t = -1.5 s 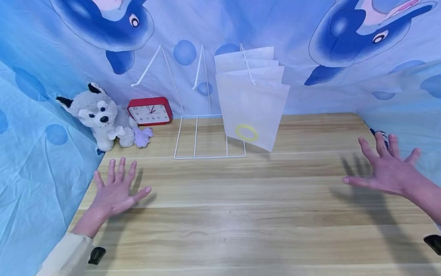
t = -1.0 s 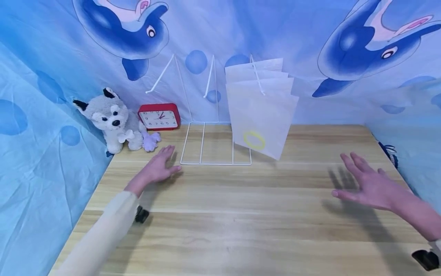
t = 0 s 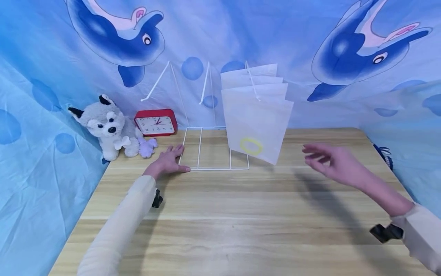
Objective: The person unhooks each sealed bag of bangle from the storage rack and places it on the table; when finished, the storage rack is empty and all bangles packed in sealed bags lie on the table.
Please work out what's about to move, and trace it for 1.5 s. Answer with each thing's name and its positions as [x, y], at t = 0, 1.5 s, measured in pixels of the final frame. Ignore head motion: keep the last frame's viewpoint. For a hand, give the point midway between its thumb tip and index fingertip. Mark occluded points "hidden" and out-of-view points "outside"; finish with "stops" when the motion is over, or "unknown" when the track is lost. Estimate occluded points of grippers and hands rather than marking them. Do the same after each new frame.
right hand: [303, 155] [269, 100]

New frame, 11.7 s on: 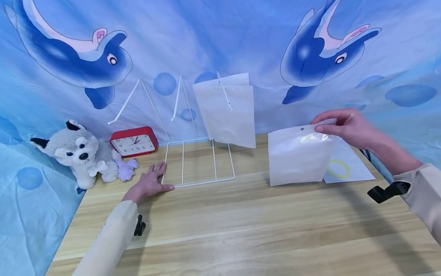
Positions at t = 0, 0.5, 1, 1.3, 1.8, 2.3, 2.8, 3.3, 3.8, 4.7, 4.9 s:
white sealed bag with pale bangle: [299, 155] [295, 152] [292, 151] [291, 152] [289, 153] [287, 154] [287, 154] [287, 156] stops
right hand: [312, 126] [308, 119] [298, 118] [294, 121] [289, 124] [288, 127] [285, 127] [283, 130] [283, 130] [254, 100] [246, 94]

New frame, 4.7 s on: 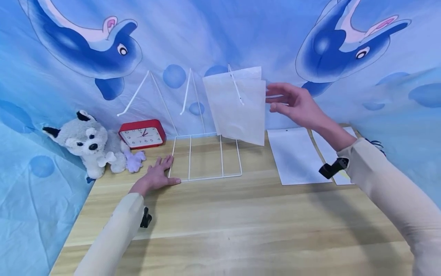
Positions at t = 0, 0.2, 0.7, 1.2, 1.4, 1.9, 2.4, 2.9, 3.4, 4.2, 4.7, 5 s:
white sealed bag with pale bangle: [238, 111] [237, 111] [238, 110] [237, 111] [237, 112] [238, 119] [240, 127] [244, 136] [250, 142] [262, 171] [267, 210] [262, 208]
right hand: [266, 96] [259, 89] [250, 82] [247, 81] [248, 82] [251, 88] [255, 96] [259, 102] [266, 107] [282, 145] [288, 181] [279, 170]

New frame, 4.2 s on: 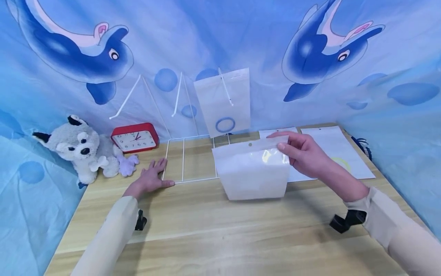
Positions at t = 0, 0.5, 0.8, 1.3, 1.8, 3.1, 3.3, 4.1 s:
white sealed bag with pale bangle: [253, 169] [257, 206] [253, 205] [252, 208] [253, 213] [254, 216] stops
right hand: [270, 143] [276, 177] [268, 167] [259, 170] [257, 174] [255, 177] [255, 177] [259, 146]

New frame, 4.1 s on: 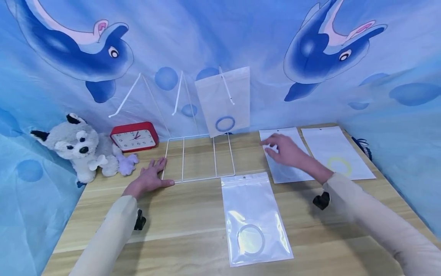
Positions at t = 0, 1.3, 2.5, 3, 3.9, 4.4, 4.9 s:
white sealed bag with blue bangle: [225, 102] [224, 104] [226, 105] [225, 110] [230, 125] [232, 133] [234, 136]
right hand: [260, 146] [242, 69] [233, 72] [234, 79] [240, 94] [243, 103] [246, 104]

